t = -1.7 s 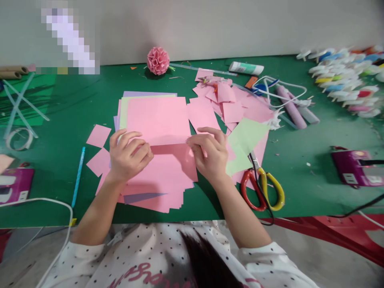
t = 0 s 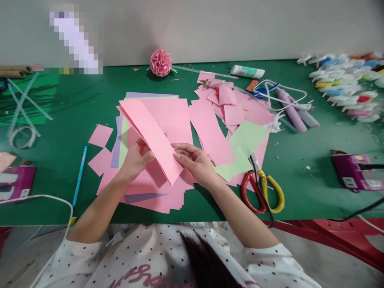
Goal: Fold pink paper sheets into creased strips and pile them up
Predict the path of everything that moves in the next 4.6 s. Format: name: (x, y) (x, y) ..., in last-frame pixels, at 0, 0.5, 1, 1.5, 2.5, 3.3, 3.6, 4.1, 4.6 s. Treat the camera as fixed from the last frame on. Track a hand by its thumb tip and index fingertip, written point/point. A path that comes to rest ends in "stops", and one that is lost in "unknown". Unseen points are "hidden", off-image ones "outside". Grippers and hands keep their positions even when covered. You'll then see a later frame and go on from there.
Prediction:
folded pink paper strip: (152, 140) (157, 147) (162, 143) (170, 163) (162, 141) (155, 134) (156, 132) (163, 139) (167, 147)
left hand: (158, 155)/(163, 133) (168, 158)/(161, 128) (166, 152)/(163, 128) (167, 161)/(179, 148) (162, 150)/(162, 142) (164, 153)/(163, 146) (154, 141)/(149, 129) (156, 148)/(159, 146) (164, 156)/(169, 156)
right hand: (174, 155)/(171, 148) (168, 169)/(160, 161) (166, 167)/(168, 167) (173, 170)/(182, 169) (197, 136)/(197, 143) (169, 159)/(178, 136) (187, 148)/(180, 146) (181, 150)/(172, 148) (174, 155)/(171, 156)

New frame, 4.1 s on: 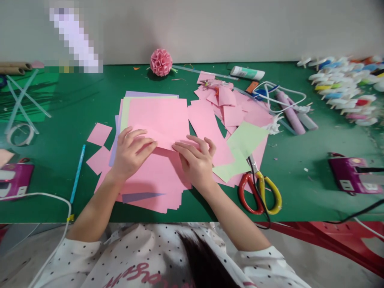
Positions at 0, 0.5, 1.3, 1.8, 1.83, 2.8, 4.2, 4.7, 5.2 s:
folded pink paper strip: (161, 139) (165, 147) (161, 138) (155, 146) (155, 144) (165, 142) (163, 140) (171, 140) (180, 134)
left hand: (154, 148)/(157, 146) (162, 156)/(167, 155) (147, 143)/(151, 143) (155, 152)/(162, 153) (155, 152)/(161, 153) (145, 150)/(150, 152) (163, 154)/(156, 130) (169, 159)/(160, 133) (170, 157)/(169, 140)
right hand: (179, 150)/(171, 147) (172, 155)/(169, 156) (183, 145)/(179, 144) (175, 151)/(174, 154) (177, 150)/(176, 153) (204, 140)/(194, 142) (162, 164)/(161, 152) (158, 171)/(162, 158) (174, 152)/(176, 159)

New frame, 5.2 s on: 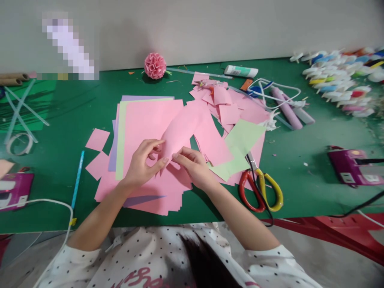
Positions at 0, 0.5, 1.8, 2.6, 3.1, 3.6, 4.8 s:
folded pink paper strip: (177, 136) (178, 137) (176, 146) (168, 151) (164, 174) stops
left hand: (168, 159)/(167, 143) (170, 162)/(161, 135) (169, 167)/(176, 149) (156, 151)/(156, 148) (161, 153)/(162, 139) (165, 158)/(167, 140) (162, 155)/(164, 139)
right hand: (172, 154)/(174, 161) (171, 154)/(177, 164) (170, 156)/(176, 141) (184, 142)/(186, 141) (176, 148)/(180, 149) (184, 140)/(186, 149) (186, 145)/(189, 152)

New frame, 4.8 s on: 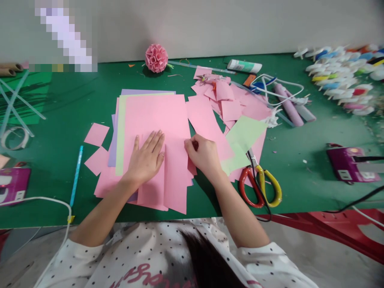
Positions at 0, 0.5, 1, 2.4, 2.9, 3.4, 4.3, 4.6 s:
folded pink paper strip: (164, 172) (165, 172) (162, 161) (164, 154) (163, 147) (166, 141) (158, 131) (158, 130)
left hand: (163, 151)/(165, 134) (162, 151)/(164, 135) (159, 146)/(160, 134) (161, 150)/(163, 134) (159, 146)/(158, 132) (162, 150)/(163, 135) (155, 144)/(154, 130) (155, 147)/(156, 130)
right hand: (186, 140)/(189, 148) (188, 140)/(191, 148) (181, 145)/(186, 155) (187, 141)/(190, 150) (181, 144)/(187, 154) (185, 140)/(188, 150) (179, 147)/(186, 155) (179, 144)/(184, 153)

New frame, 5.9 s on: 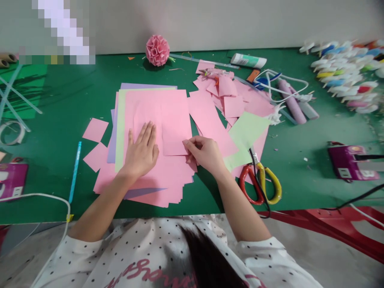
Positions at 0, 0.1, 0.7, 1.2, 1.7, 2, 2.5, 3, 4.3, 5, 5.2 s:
folded pink paper strip: (162, 125) (162, 124) (160, 123) (170, 125) (168, 135) (164, 139) (166, 139) (165, 135) (210, 117) stops
left hand: (155, 145)/(156, 126) (157, 145)/(155, 125) (162, 145)/(154, 117) (173, 156)/(168, 124) (158, 146)/(166, 127) (161, 146)/(166, 137) (150, 138)/(143, 122) (146, 133)/(133, 116) (164, 152)/(162, 127) (169, 167)/(170, 136) (169, 166)/(170, 136)
right hand: (183, 140)/(187, 151) (182, 141)/(186, 150) (176, 144)/(177, 139) (170, 151)/(170, 133) (187, 145)/(177, 141) (180, 144)/(181, 144) (183, 143)/(188, 140) (184, 142)/(191, 130) (233, 124)/(230, 126) (225, 130)/(227, 126) (201, 134)/(214, 119)

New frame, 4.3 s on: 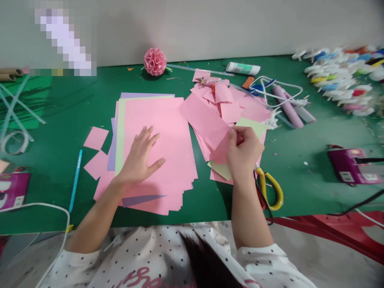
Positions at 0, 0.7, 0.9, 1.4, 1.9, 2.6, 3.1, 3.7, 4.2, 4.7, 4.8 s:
large pink paper sheet: (157, 138) (157, 138) (157, 138) (157, 138) (157, 138) (157, 138) (157, 137) (147, 124) (161, 136) (170, 137) (173, 137)
left hand: (164, 159)/(162, 135) (169, 173)/(169, 143) (170, 173)/(169, 143) (169, 172)/(167, 142) (170, 171)/(168, 143) (170, 171)/(168, 142) (161, 155)/(157, 130) (116, 131)/(133, 129) (125, 133)/(144, 128) (124, 132)/(147, 132) (135, 134)/(148, 134)
right hand: (231, 130)/(229, 132) (224, 136)/(225, 132) (200, 141)/(212, 125) (204, 140)/(215, 124) (197, 140)/(200, 132) (193, 142)/(192, 139) (199, 147)/(193, 129) (193, 140)/(192, 130) (197, 140)/(191, 128) unknown

